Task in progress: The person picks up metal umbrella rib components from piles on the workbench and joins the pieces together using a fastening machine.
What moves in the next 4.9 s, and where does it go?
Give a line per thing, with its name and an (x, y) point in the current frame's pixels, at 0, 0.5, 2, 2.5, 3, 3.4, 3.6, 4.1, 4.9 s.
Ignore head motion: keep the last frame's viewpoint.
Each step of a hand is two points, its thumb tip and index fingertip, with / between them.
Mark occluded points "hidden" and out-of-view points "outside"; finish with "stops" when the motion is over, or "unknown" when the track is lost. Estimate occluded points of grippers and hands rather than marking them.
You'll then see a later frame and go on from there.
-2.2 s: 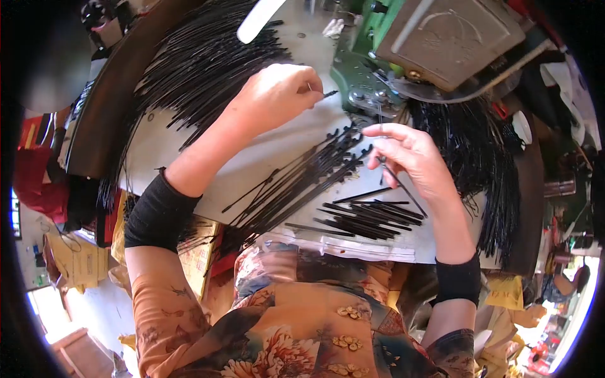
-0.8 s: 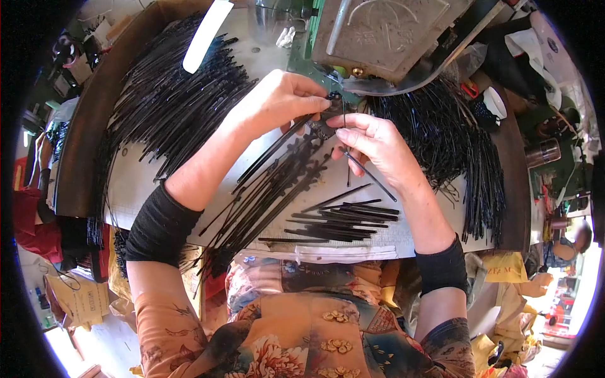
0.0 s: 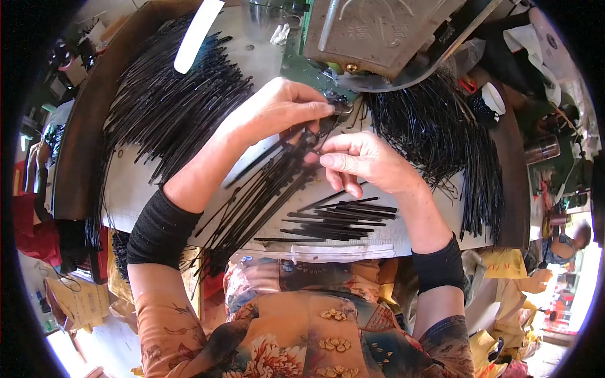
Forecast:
short black strut with wire link: (333, 156) (346, 128) (344, 91) (345, 93) (344, 146) (355, 146) (352, 148) (338, 145) (338, 144)
black channel umbrella rib: (282, 145) (306, 135) (360, 92) (360, 96) (355, 156) (363, 157) (360, 160) (349, 167) (342, 163)
long thin rib with connector: hidden hidden hidden hidden hidden (238, 189) (235, 192) (239, 170) (264, 159)
left hand: (330, 110)/(324, 115) (326, 129)/(316, 137) (310, 86)/(305, 101) (313, 86)/(307, 99) (319, 133)/(308, 140) (245, 167)/(240, 163) (233, 190)/(230, 183) (274, 119)/(271, 121) (319, 97)/(325, 95)
right hand: (325, 158)/(315, 162) (358, 117)/(345, 115) (378, 94)/(364, 91) (386, 93)/(373, 90) (344, 146)/(342, 133) (352, 136)/(341, 133) (348, 140)/(337, 137) (339, 151)/(331, 139) (335, 144)/(332, 131)

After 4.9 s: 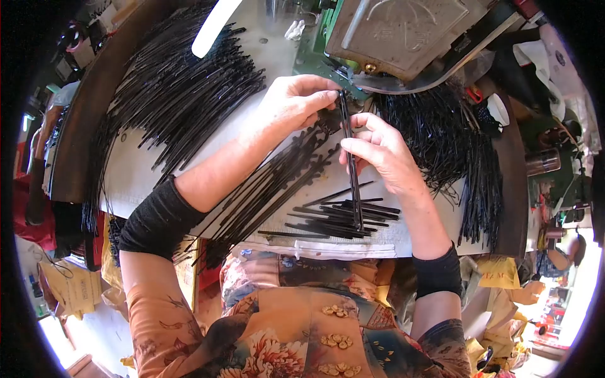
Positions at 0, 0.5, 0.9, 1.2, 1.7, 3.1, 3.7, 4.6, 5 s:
short black strut with wire link: (349, 142) (350, 142) (348, 141) (346, 142) (350, 142) (364, 165) (364, 166) (357, 169) (357, 168)
black channel umbrella rib: (352, 161) (350, 159) (348, 159) (346, 161) (351, 161) (347, 153) (345, 152) (340, 153) (339, 152)
long thin rib with connector: (274, 151) (277, 146) (276, 149) (276, 149) (276, 150) (303, 149) stops
left hand: (334, 94)/(339, 93) (344, 89)/(343, 85) (340, 89)/(335, 96) (343, 89)/(337, 100) (342, 89)/(336, 100) (344, 93)/(341, 104) stops
right hand: (347, 141)/(344, 129) (349, 133)/(346, 124) (349, 132)/(344, 126) (348, 132)/(342, 128) (351, 126)/(345, 125) (350, 114)/(347, 111) (348, 114)/(345, 111) (347, 114)/(343, 114) (347, 113)/(342, 115)

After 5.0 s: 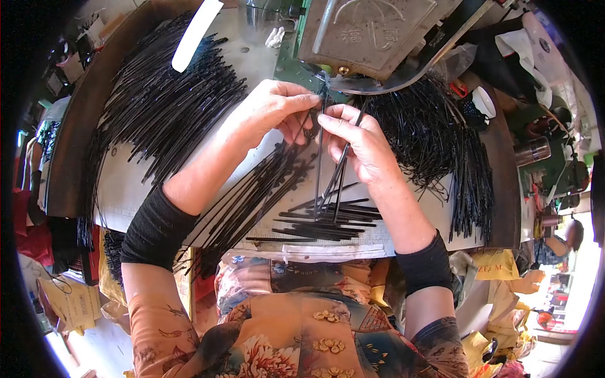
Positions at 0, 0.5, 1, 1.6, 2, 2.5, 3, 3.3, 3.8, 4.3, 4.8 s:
short black strut with wire link: (338, 170) (338, 171) (337, 172) (373, 166) (433, 170) hidden hidden hidden hidden hidden hidden
black channel umbrella rib: (320, 156) (320, 158) (320, 159) (354, 161) (434, 174) hidden hidden hidden hidden hidden hidden
long thin rib with connector: (285, 153) (282, 155) (281, 157) (361, 158) (439, 183) hidden hidden hidden hidden hidden hidden
short black metal strut: (323, 197) (323, 197) (323, 197) (323, 197) (323, 197) (328, 192) (319, 184) (327, 180) (313, 149) (309, 144) (301, 137)
thin hooked black wire: hidden hidden hidden hidden hidden hidden (361, 124) (365, 134) (351, 144) (349, 135) (347, 126)
left hand: (318, 97)/(317, 111) (317, 98)/(316, 112) (317, 98)/(315, 111) (326, 104)/(321, 119) (332, 157)/(323, 161) (325, 192)/(320, 186) (316, 183)/(312, 179) (320, 178)/(318, 174) (315, 148)/(316, 143) (320, 145)/(317, 147) (316, 127)/(315, 136)
right hand: (325, 116)/(321, 119) (325, 117)/(321, 121) (325, 116)/(322, 120) (345, 122)/(339, 127) (429, 147)/(420, 148) (411, 153)/(411, 138) (369, 134)/(371, 131) (367, 121)/(367, 118) (350, 135)/(342, 132) (344, 127)/(342, 130) (345, 118)/(339, 121)

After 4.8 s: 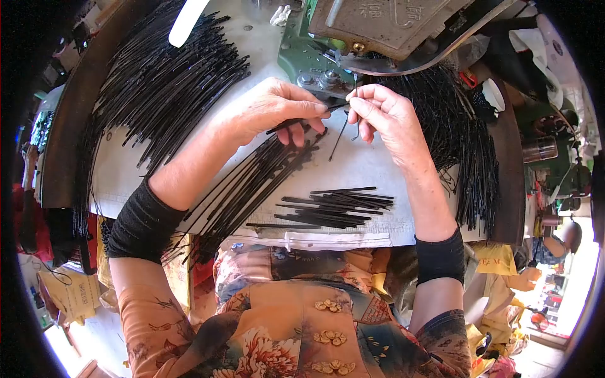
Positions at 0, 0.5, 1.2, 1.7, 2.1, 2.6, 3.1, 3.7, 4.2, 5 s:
short black metal strut: (307, 117) (312, 127) (316, 131) (307, 115) (300, 91) (299, 95) (297, 89) (301, 89) (327, 107) (365, 123)
thin hooked black wire: (357, 108) (351, 117) (353, 108) (355, 103) (347, 106) (345, 107) (342, 95) (353, 85) (367, 83) (374, 86)
left hand: (325, 107)/(323, 117) (326, 125)/(319, 133) (327, 111)/(321, 122) (325, 103)/(322, 112) (319, 88)/(317, 99) (320, 91)/(319, 101) (322, 77)/(320, 88) (319, 77)/(318, 90) (342, 98)/(336, 109) (223, 80)/(217, 75)
right hand: (355, 99)/(348, 101) (348, 105)/(342, 107) (351, 100)/(343, 101) (354, 95)/(346, 91) (347, 104)/(340, 104) (342, 106)/(338, 108) (340, 90)/(335, 92) (359, 87)/(351, 82) (383, 84)/(370, 79) (394, 81)/(381, 77)

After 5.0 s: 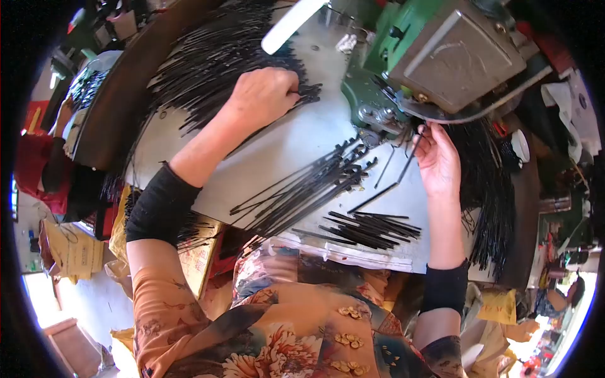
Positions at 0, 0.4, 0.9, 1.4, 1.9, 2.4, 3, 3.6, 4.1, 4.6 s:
short black metal strut: (409, 159) (400, 190) (390, 190) (392, 191) (390, 189) (395, 189) (389, 180) (395, 151) (399, 114) (399, 112)
thin hooked black wire: (423, 128) (399, 141) (392, 138) (393, 137) (392, 134) (391, 138) (387, 146) (402, 139) (414, 121) (415, 118)
black channel umbrella rib: (265, 118) (287, 110) (332, 146) (332, 146) (333, 136) (332, 138) (349, 149) (360, 154) (411, 118) (413, 116)
left hand: (293, 94)/(288, 87) (336, 102)/(332, 91) (388, 121)/(387, 111) (391, 118)/(390, 108) (389, 114)/(389, 106) (390, 114)/(380, 118) (384, 142)/(374, 143) (382, 156)/(370, 161) (378, 110)/(368, 121) (378, 102)/(374, 113)
right hand: (439, 127)/(429, 120) (407, 139)/(394, 140) (392, 142)/(378, 144) (394, 140)/(379, 141) (391, 138)/(378, 140) (393, 138)/(377, 139) (376, 166)/(363, 167) (406, 141)/(393, 137) (427, 122)/(418, 119) (428, 119)/(418, 115)

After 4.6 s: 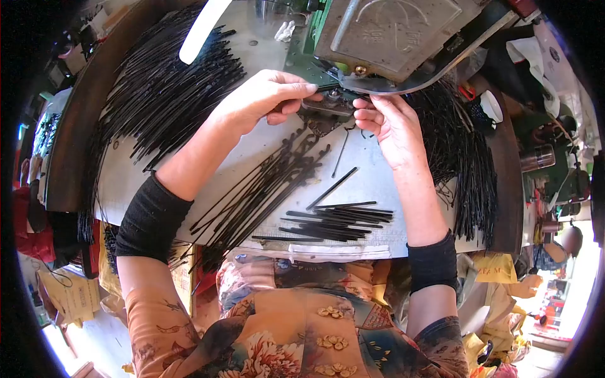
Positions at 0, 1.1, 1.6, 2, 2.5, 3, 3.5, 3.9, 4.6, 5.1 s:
short black metal strut: (345, 92) (347, 103) (350, 139) (345, 147) (336, 153) (344, 142) (346, 142) (345, 144) (346, 146) (350, 145)
thin hooked black wire: (364, 95) (365, 108) (363, 152) (356, 169) (342, 177) (346, 168) (348, 167) (349, 169) (350, 172) (356, 171)
black channel umbrella rib: (361, 94) (362, 107) (358, 146) (352, 161) (341, 171) (345, 160) (347, 159) (348, 162) (348, 164) (353, 164)
long thin rib with connector: hidden hidden (258, 178) (261, 176) (273, 167) (280, 151) (280, 151) (263, 149) (260, 142) (260, 141)
left hand: (317, 86)/(317, 99) (318, 99)/(314, 110) (308, 141)/(298, 132) (308, 129)/(301, 130) (317, 108)/(321, 103) (328, 91)/(331, 84) (332, 90)/(334, 85) (332, 91)/(325, 97) (328, 90)/(320, 103) (327, 91)/(320, 104)
right hand: (379, 94)/(368, 91) (381, 96)/(374, 90) (350, 145)/(345, 137) (342, 150)/(333, 145) (333, 157)/(322, 140) (339, 136)/(327, 123) (342, 134)/(329, 121) (344, 129)/(329, 123) (348, 125)/(333, 123) (348, 125)/(336, 123)

